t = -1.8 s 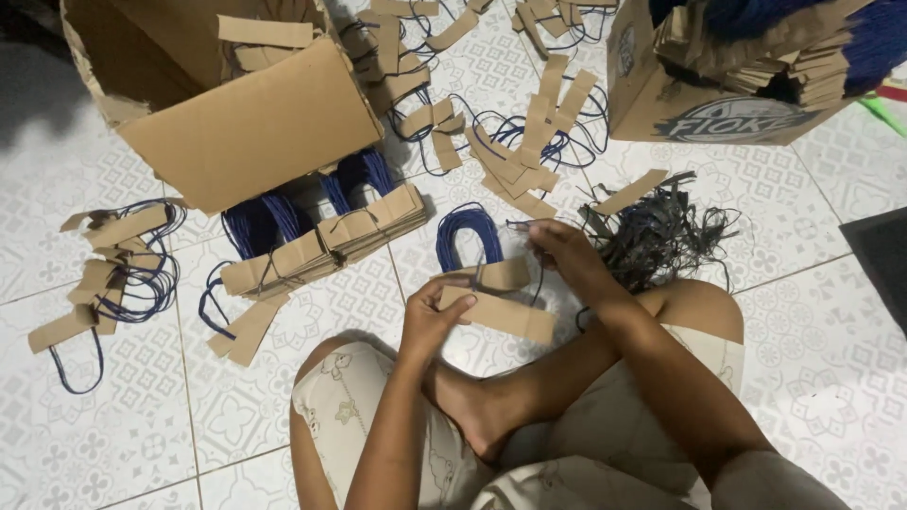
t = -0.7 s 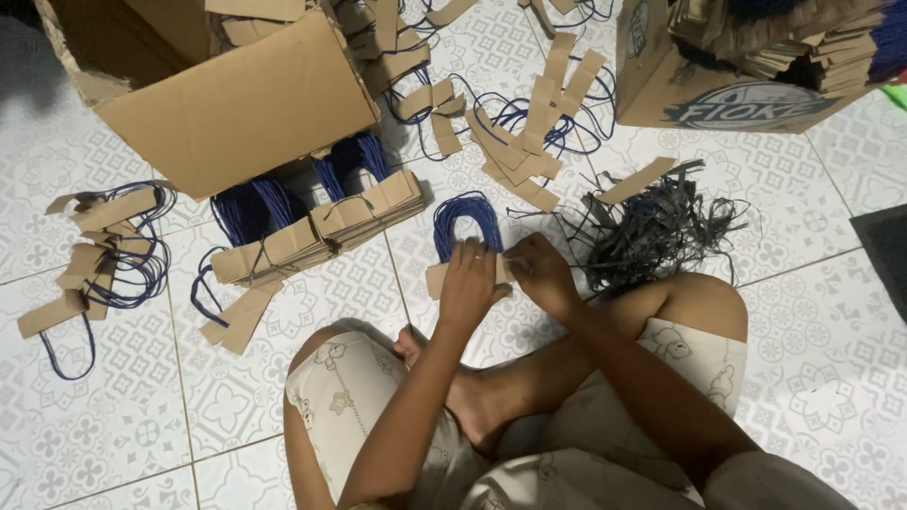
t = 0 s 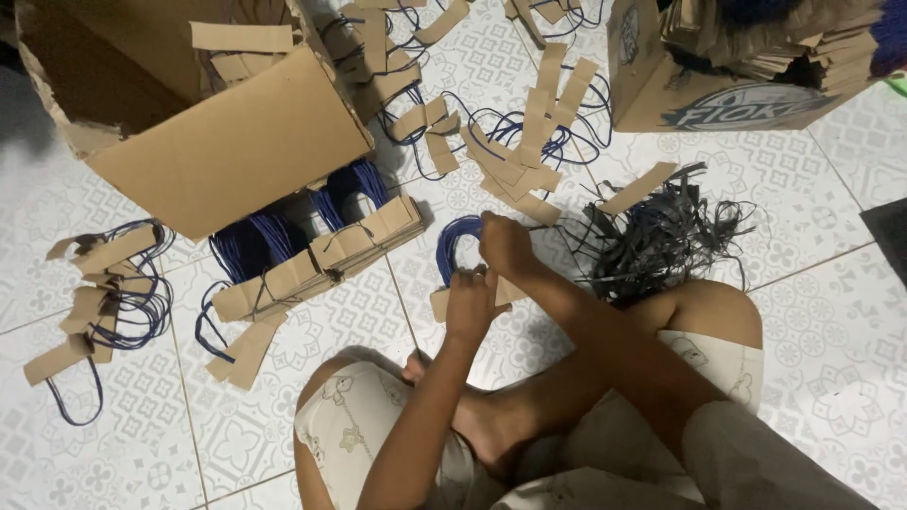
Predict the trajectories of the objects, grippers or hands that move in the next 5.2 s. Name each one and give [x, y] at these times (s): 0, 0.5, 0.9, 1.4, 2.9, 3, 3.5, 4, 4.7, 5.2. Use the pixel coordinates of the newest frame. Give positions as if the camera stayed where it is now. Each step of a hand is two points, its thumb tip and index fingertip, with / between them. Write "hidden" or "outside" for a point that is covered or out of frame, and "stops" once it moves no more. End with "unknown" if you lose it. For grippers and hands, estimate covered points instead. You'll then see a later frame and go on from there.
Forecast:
cardboard strip with blue cord handle: [534, 127] [534, 127] [534, 127] [538, 127] [489, 349] [493, 353] [501, 364] [481, 320] [481, 312] [483, 308]
left hand: [507, 306]/[483, 274] [504, 310]/[486, 273] [508, 308]/[486, 274] [527, 296]/[491, 251] [482, 318]/[477, 302] [487, 328]/[481, 314] [498, 347]/[496, 336] [466, 308]/[465, 290] [459, 311]/[447, 300] [482, 301]/[479, 282]
right hand: [478, 238]/[489, 214] [480, 203]/[490, 201] [524, 176]/[524, 162] [525, 176]/[534, 153] [542, 276]/[528, 275] [555, 263]/[546, 278] [544, 271]/[554, 292] [507, 312]/[507, 287] [520, 286]/[517, 279] [514, 288]/[506, 281]

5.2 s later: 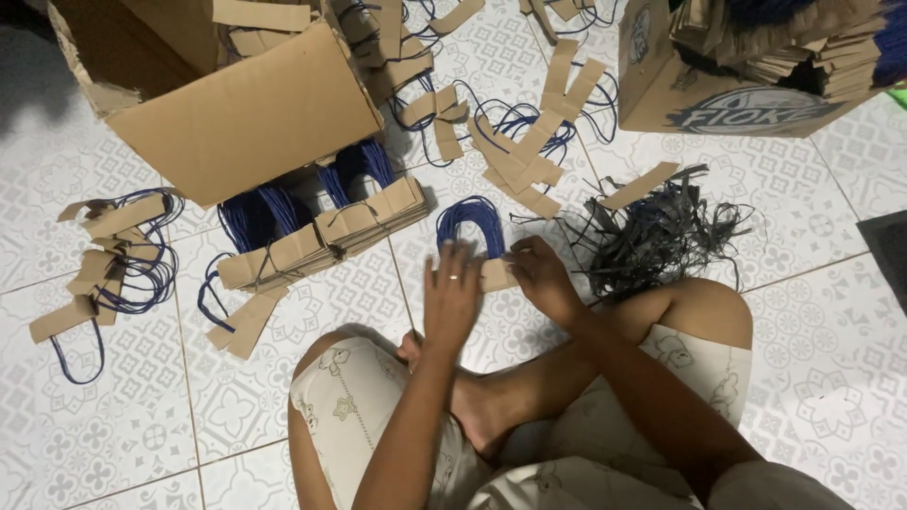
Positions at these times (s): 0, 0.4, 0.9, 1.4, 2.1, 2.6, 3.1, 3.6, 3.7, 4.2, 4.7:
cardboard strip with blue cord handle: [537, 131] [537, 131] [537, 131] [537, 131] [537, 131] [537, 131] [542, 125] [540, 142] [539, 140] [502, 265] [501, 277]
left hand: [479, 276]/[478, 257] [512, 289]/[494, 247] [499, 297]/[484, 259] [498, 295]/[484, 258] [501, 292]/[482, 277] [504, 294]/[486, 264] [507, 294]/[488, 259] [523, 297]/[486, 238] [531, 291]/[486, 229] [479, 289]/[484, 278] [476, 294]/[462, 278]
right hand: [510, 267]/[503, 259] [509, 268]/[505, 256] [509, 285]/[507, 250] [515, 294]/[514, 258] [464, 242]/[456, 230] [463, 236]/[459, 234] [535, 165]/[519, 137] [546, 147]/[538, 141] [548, 154]/[537, 145] [517, 274]/[508, 270] [536, 266]/[547, 245]

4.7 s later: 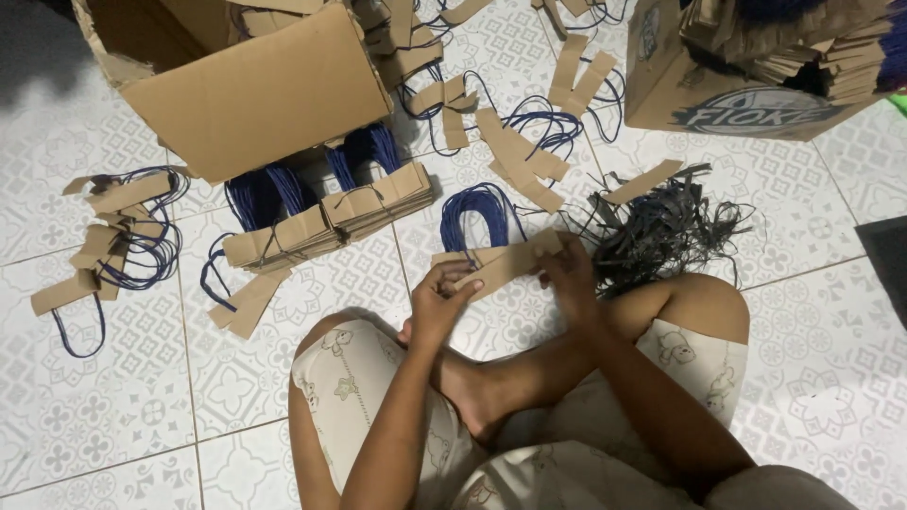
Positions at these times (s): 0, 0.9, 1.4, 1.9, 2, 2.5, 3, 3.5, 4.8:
cardboard strip with blue cord handle: [507, 265] [485, 265] [483, 266] [482, 269] [481, 271] [484, 274] [490, 266] stops
small bunch of cardboard strips with blue cord handles: [522, 149] [522, 149] [522, 149] [522, 149] [522, 149] [522, 149] [522, 149] [520, 148] [549, 139]
left hand: [482, 281]/[468, 265] [508, 286]/[495, 237] [500, 291]/[484, 254] [503, 269]/[487, 256] [503, 275]/[488, 256] [509, 279]/[485, 251] [505, 286]/[485, 255] [504, 284]/[485, 256] [538, 257]/[511, 214]
right hand: [541, 256]/[552, 236] [520, 262]/[515, 244] [513, 279]/[516, 250] [508, 284]/[510, 246] [504, 289]/[507, 245] [512, 292]/[506, 252] [535, 206]/[539, 191] [521, 188]/[531, 167] [554, 177]/[566, 153]

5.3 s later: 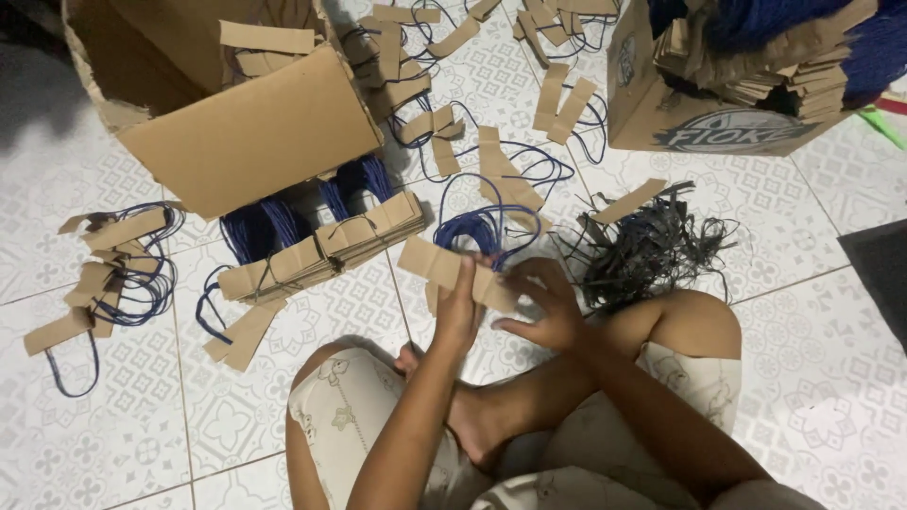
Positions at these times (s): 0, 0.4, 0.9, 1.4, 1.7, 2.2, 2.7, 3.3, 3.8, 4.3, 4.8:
small bunch of cardboard strips with blue cord handles: [456, 275] [460, 300] [445, 305] [447, 306] [449, 308] [455, 296] [466, 295] [471, 297] [473, 294] [492, 291] [497, 299]
left hand: [466, 257]/[474, 248] [473, 285]/[483, 281] [402, 287]/[458, 275] [404, 293]/[465, 288] [402, 300]/[462, 279] [442, 294]/[463, 273] [474, 305]/[466, 259] [481, 313]/[466, 258] [491, 287]/[487, 268] [454, 296]/[459, 280] [475, 300]/[476, 286]
right hand: [497, 316]/[510, 281] [503, 254]/[524, 214] [522, 243]/[497, 244] [515, 229]/[496, 220] [509, 221]/[486, 212] [476, 333]/[487, 280] [491, 317]/[490, 275] [491, 317]/[487, 290] [514, 287]/[534, 248] [524, 282]/[525, 272] [523, 286]/[527, 272]

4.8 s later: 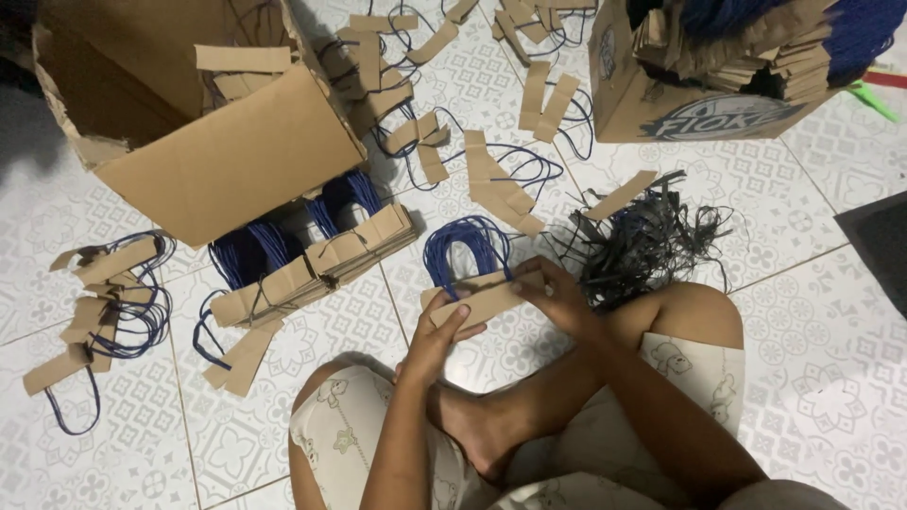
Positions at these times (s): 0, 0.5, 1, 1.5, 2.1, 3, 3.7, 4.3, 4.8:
small bunch of cardboard strips with blue cord handles: [486, 303] [495, 328] [496, 333] [496, 339] [493, 349] [495, 358] [488, 348] [470, 310] [480, 305]
left hand: [465, 306]/[466, 291] [470, 323]/[474, 311] [471, 330]/[475, 319] [471, 337]/[477, 326] [470, 343]/[476, 330] [473, 346]/[478, 336] [465, 340]/[471, 328] [451, 312]/[454, 299] [466, 321]/[439, 307]
right hand: [512, 287]/[516, 273] [543, 254]/[540, 251] [534, 245]/[525, 251] [515, 248]/[509, 269] [509, 261]/[507, 283] [494, 269]/[479, 279] [501, 267]/[485, 261] [508, 274]/[501, 245] [514, 303]/[511, 282]

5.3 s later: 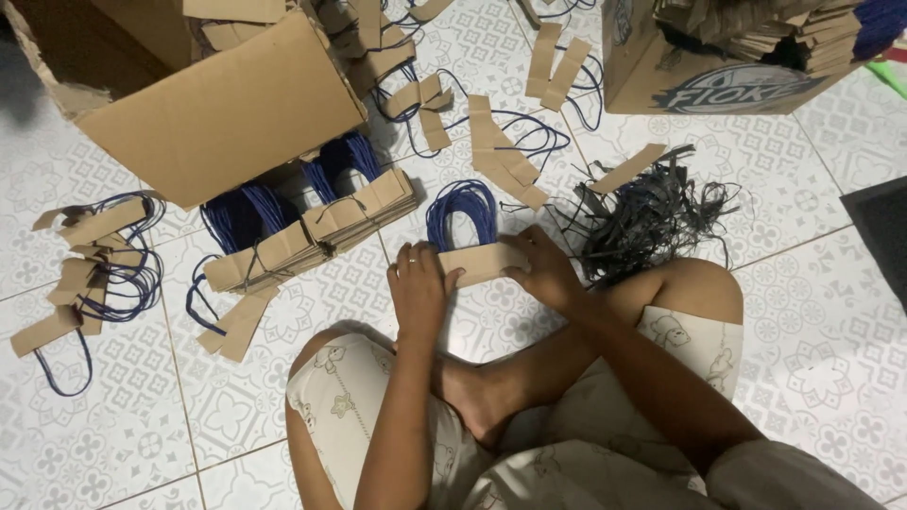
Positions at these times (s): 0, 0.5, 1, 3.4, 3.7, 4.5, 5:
pair of cardboard strips with blue cord handles: [510, 178] [510, 178] [510, 178] [500, 157] [515, 94] [488, 253] [478, 250]
cardboard strip with blue cord handle: [482, 129] [482, 129] [482, 129] [482, 129] [493, 113] [527, 151] [527, 151]
left hand: [467, 271]/[433, 252] [453, 289]/[428, 263] [487, 296]/[461, 231] unknown
right hand: [507, 271]/[500, 239] [510, 272]/[499, 235] [501, 283]/[497, 230] [503, 153]/[512, 138] [511, 128]/[516, 123] [527, 206]/[519, 202] [516, 233]/[503, 232]

